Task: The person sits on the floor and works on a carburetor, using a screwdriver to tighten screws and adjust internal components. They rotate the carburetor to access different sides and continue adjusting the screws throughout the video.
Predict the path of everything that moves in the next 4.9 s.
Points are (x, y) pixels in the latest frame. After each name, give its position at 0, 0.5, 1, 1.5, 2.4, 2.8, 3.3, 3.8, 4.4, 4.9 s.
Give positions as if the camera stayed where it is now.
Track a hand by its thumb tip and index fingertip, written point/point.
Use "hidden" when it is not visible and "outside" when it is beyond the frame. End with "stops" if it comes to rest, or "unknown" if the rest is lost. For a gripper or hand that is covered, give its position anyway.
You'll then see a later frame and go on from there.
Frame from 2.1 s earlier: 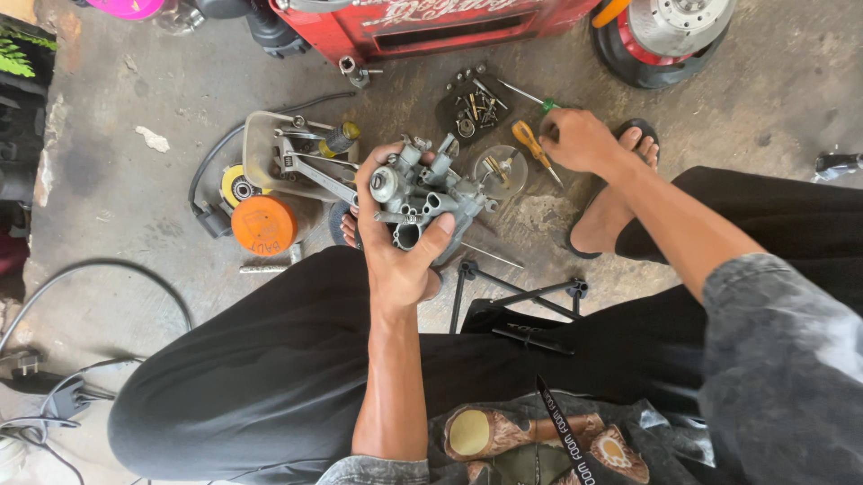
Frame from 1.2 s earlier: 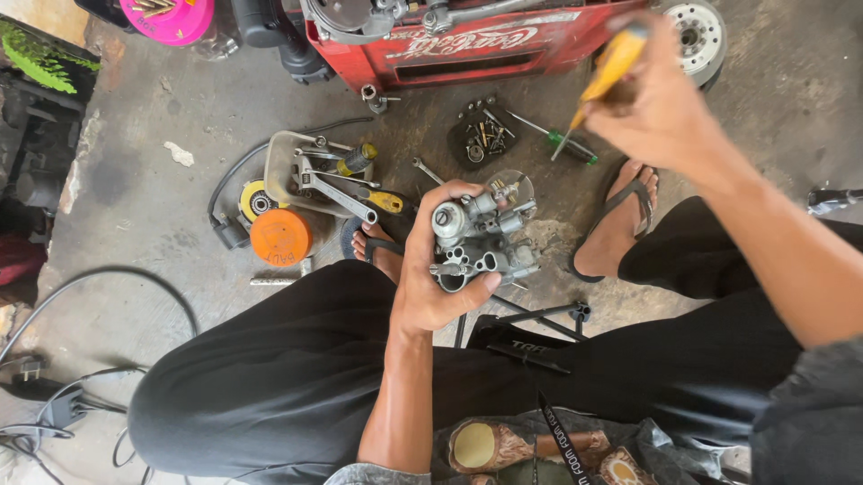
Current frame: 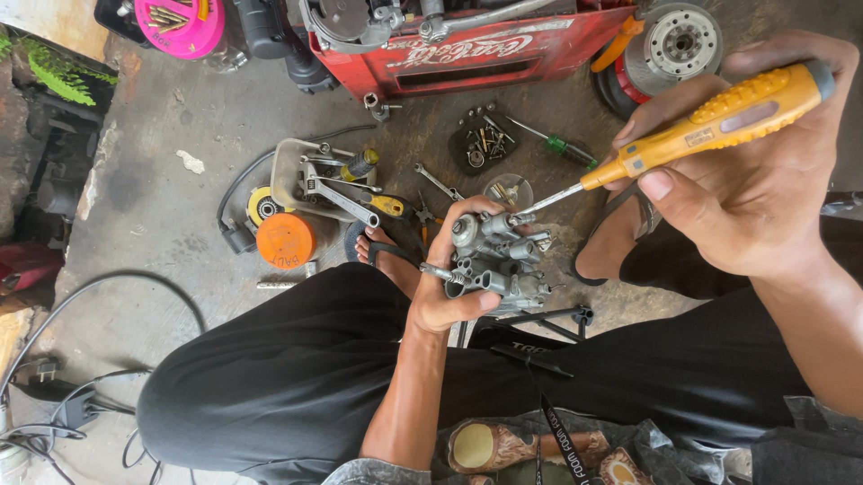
yellow-handled flathead screwdriver: (674, 143) (673, 143) (678, 162) (674, 162) (660, 173) (659, 160) (661, 161) (658, 159) (663, 158) (655, 153)
right hand: (641, 179)/(739, 79) (643, 178)/(740, 85) (632, 193)/(686, 139) (601, 208)/(633, 157) (585, 218)/(593, 183) (593, 207)/(578, 178) (596, 208)/(578, 175) (577, 210)/(580, 173) (578, 206)/(600, 174) (590, 190)/(577, 176)

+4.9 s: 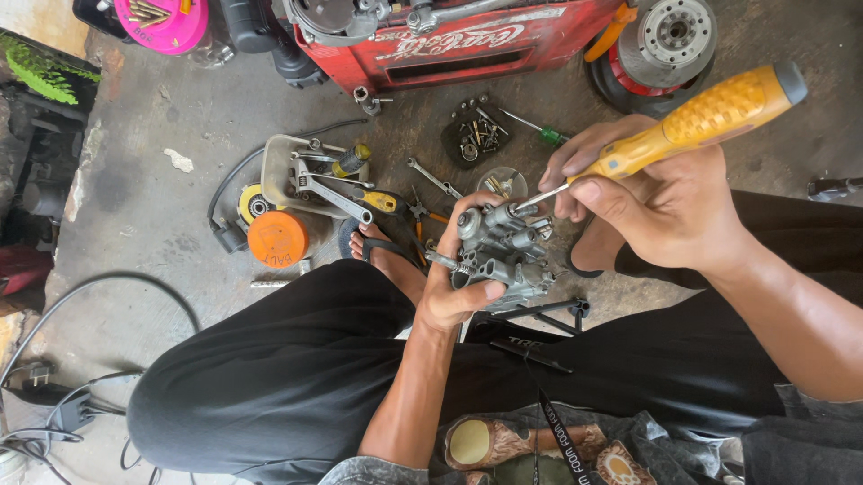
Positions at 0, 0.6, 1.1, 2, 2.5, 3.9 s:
gray metal carburetor: (502, 253) (511, 256) (504, 250) (499, 245) (498, 245) (489, 240)
yellow-handled flathead screwdriver: (650, 145) (648, 120) (653, 148) (642, 137) (644, 139) (632, 159)
right hand: (584, 185)/(570, 170) (603, 162)/(637, 93) (610, 169)/(663, 135) (633, 154)/(610, 135) (631, 157)/(632, 129) (660, 173)/(679, 124)

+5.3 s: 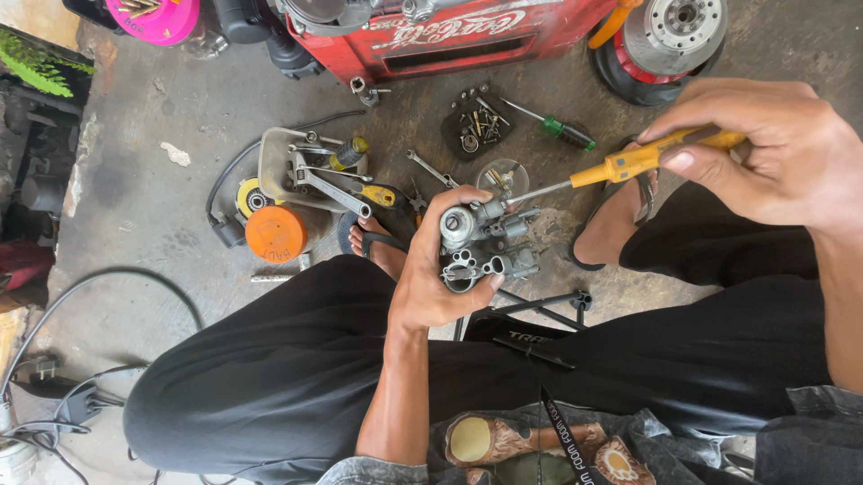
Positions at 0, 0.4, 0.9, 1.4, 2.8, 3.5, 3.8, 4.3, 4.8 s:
yellow-handled flathead screwdriver: (630, 163) (633, 166) (625, 170) (629, 176) stops
left hand: (499, 275)/(484, 199) (499, 273)/(486, 200) (499, 272)/(484, 198) (500, 276)/(493, 204) (513, 267)/(503, 197) (516, 277)/(507, 210) stops
right hand: (659, 154)/(647, 132) (634, 189)/(642, 145) (622, 182)/(638, 156) (635, 180)/(639, 159) (627, 189)/(633, 161) (631, 196)/(635, 167) (630, 193)/(637, 163) (613, 192)/(639, 165) (589, 192)/(658, 167)

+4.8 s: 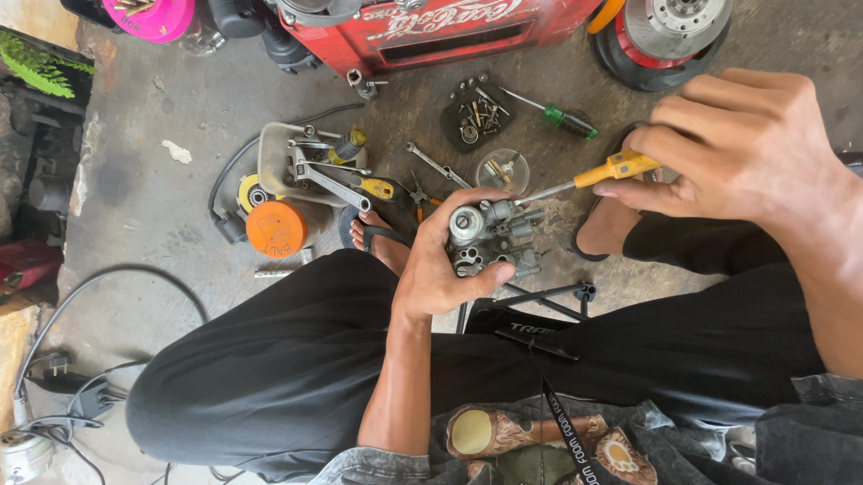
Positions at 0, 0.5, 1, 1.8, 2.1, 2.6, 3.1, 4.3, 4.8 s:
gray metal carburetor: (494, 240) (492, 240) (496, 241) (500, 246) (499, 237) (493, 221) (497, 226) (529, 241) (526, 239)
yellow-handled flathead screwdriver: (624, 164) (625, 164) (628, 168) (631, 173) (646, 136) (578, 136) (572, 144) (623, 95) (606, 112)
left hand: (514, 267)/(504, 198) (512, 266)/(505, 198) (515, 267)/(505, 198) (520, 272)/(514, 206) (527, 266)/(508, 187) (514, 255)/(496, 181) (521, 258)/(502, 182) (536, 259)/(507, 194) (534, 258)/(506, 192)
right hand: (587, 180)/(658, 153) (587, 179)/(650, 147) (586, 190)/(666, 155) (594, 179)/(674, 165) (610, 155)/(678, 123) (553, 198)/(569, 185) (550, 207)/(569, 191) (571, 184)/(610, 167) (556, 195)/(597, 182)

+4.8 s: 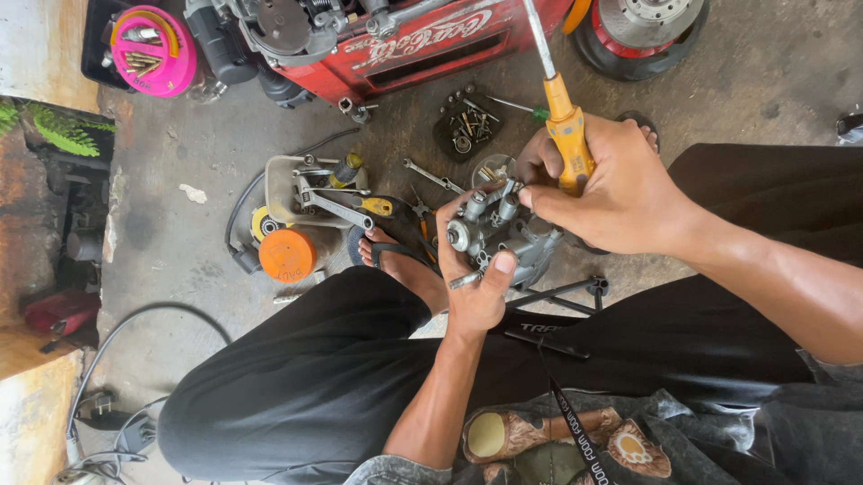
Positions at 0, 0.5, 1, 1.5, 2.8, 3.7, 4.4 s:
gray metal carburetor: (502, 238) (503, 239) (497, 238) (495, 244) (503, 251) stops
yellow-handled flathead screwdriver: (561, 110) (575, 104) (563, 115) (555, 112) (569, 129) (575, 138) (603, 86)
left hand: (508, 255)/(481, 196) (507, 262)/(485, 200) (525, 260)/(476, 203) (538, 253)/(466, 211) (544, 263)/(480, 218) (550, 267)/(490, 222) (544, 263)/(485, 221)
right hand: (527, 193)/(562, 176) (536, 190)/(573, 169) (527, 194)/(576, 182) (519, 191)/(552, 177) (535, 184)/(571, 177) (543, 188)/(582, 182) (566, 148)/(612, 141)

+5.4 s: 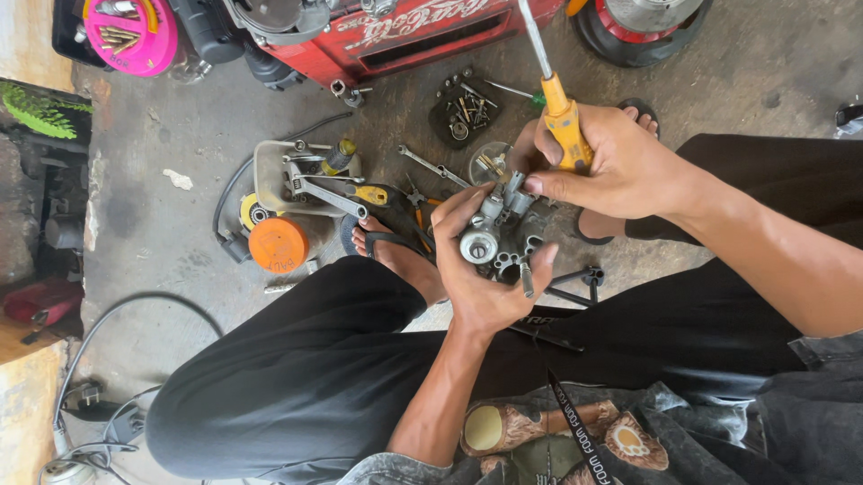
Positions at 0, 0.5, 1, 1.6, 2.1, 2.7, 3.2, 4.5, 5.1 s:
yellow-handled flathead screwdriver: (558, 105) (561, 105) (569, 129) (665, 44) (568, 119) (560, 125) (553, 166) (551, 175) (550, 164)
left hand: (551, 247)/(482, 202) (553, 252)/(485, 201) (553, 264)/(500, 201) (545, 267)/(490, 208) (542, 257)/(481, 204) (549, 256)/(487, 203) (543, 267)/(492, 203) (540, 277)/(496, 205) (537, 277)/(496, 204)
right hand: (530, 180)/(571, 162) (535, 179)/(577, 164) (569, 183)/(584, 170) (609, 98)/(647, 92) (537, 193)/(575, 166) (545, 187)/(578, 173) (553, 182)/(552, 182) (567, 193)/(570, 191) (564, 189)/(566, 182)

